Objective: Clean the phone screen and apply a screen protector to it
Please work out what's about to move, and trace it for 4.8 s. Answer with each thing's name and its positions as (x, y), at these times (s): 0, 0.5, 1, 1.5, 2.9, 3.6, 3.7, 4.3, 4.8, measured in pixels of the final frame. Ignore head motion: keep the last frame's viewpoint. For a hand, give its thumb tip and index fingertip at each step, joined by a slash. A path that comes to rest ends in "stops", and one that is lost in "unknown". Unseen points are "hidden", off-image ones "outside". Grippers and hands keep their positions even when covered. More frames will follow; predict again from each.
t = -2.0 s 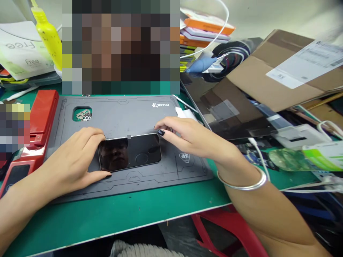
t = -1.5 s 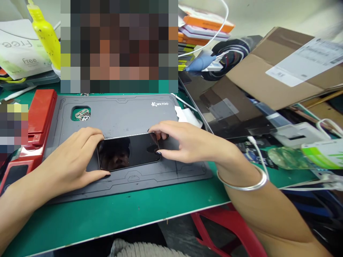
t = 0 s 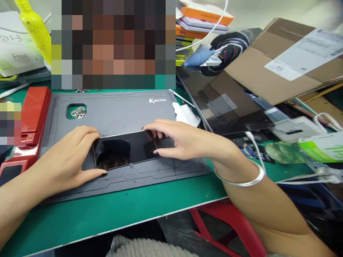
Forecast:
left hand: (106, 169)/(102, 141) (106, 168)/(102, 141) (106, 166)/(102, 139) (106, 167)/(99, 141) (106, 167)/(99, 142) (106, 167)/(100, 142) (106, 167)/(100, 142) (106, 168)/(101, 144) (109, 170)/(118, 152)
right hand: (155, 150)/(144, 136) (155, 151)/(146, 137) (157, 145)/(144, 133) (152, 131)/(143, 129) (154, 145)/(147, 149) (148, 145)/(134, 149) (144, 150)/(131, 150) (131, 175)/(121, 152) (139, 175)/(129, 150)

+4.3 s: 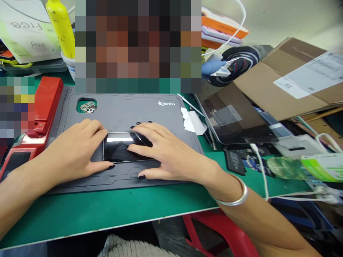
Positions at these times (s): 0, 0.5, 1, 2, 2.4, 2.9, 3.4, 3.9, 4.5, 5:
left hand: (112, 164)/(107, 140) (115, 165)/(125, 149) (118, 164)/(122, 144) (112, 161)/(106, 149) (112, 159)/(104, 147) (115, 160)/(108, 142) (118, 162)/(113, 138) (119, 165)/(117, 140) (123, 164)/(119, 138) (108, 171)/(107, 145)
right hand: (137, 173)/(128, 150) (145, 173)/(136, 148) (140, 170)/(130, 142) (152, 155)/(148, 137) (153, 153)/(150, 136) (145, 162)/(139, 138) (137, 166)/(131, 139) (132, 170)/(126, 139) (130, 169)/(124, 137) (144, 175)/(135, 146)

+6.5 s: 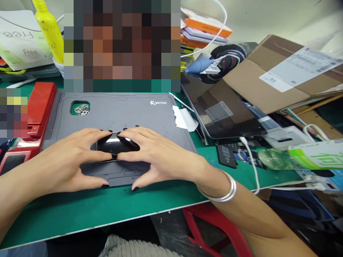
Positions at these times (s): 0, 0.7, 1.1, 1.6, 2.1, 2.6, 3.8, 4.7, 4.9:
white cleaning wipe: (185, 119) (185, 119) (185, 119) (185, 119) (185, 119) (185, 119) (179, 117) stops
left hand: (104, 181)/(114, 159) (102, 180)/(111, 161) (106, 181)/(115, 162) (110, 186)/(120, 162) (107, 162)/(109, 132) (107, 156)/(108, 134) (105, 159)/(108, 137) (104, 159)/(101, 138) (102, 159)/(101, 138)
right hand: (131, 187)/(117, 159) (141, 177)/(134, 159) (144, 174)/(144, 160) (139, 180)/(131, 162) (167, 118)/(163, 110) (166, 122)/(155, 125) (185, 120)/(181, 123) stops

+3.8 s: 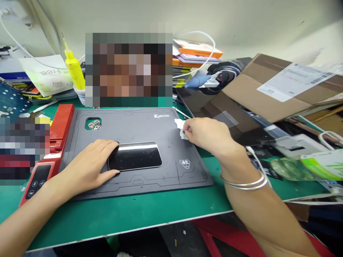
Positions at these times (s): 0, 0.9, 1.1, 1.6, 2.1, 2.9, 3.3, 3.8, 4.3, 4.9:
white cleaning wipe: (183, 128) (182, 129) (182, 128) (182, 128) (181, 129) (149, 151) (141, 158) (139, 154) (131, 157) (129, 158)
left hand: (117, 168)/(119, 148) (115, 168)/(113, 148) (114, 168)/(113, 148) (113, 168)/(113, 149) (113, 169)/(113, 150) (113, 169)/(112, 150) (113, 170)/(113, 151) (113, 169)/(113, 150) (113, 169)/(113, 150) (113, 169)/(113, 146)
right hand: (190, 131)/(186, 134) (189, 132)/(184, 132) (190, 130)/(184, 133) (187, 133)/(186, 138) (183, 134)/(181, 132) (156, 158)/(153, 158) (146, 172)/(139, 166) (141, 181)/(133, 160) (139, 200)/(127, 165) (137, 194)/(127, 167)

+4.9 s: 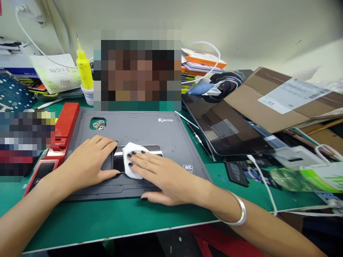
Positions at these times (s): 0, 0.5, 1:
white cleaning wipe: (135, 159) (141, 154) (143, 153)
right hand: (141, 197)/(131, 168) (144, 179)/(136, 161) (146, 177)/(139, 160)

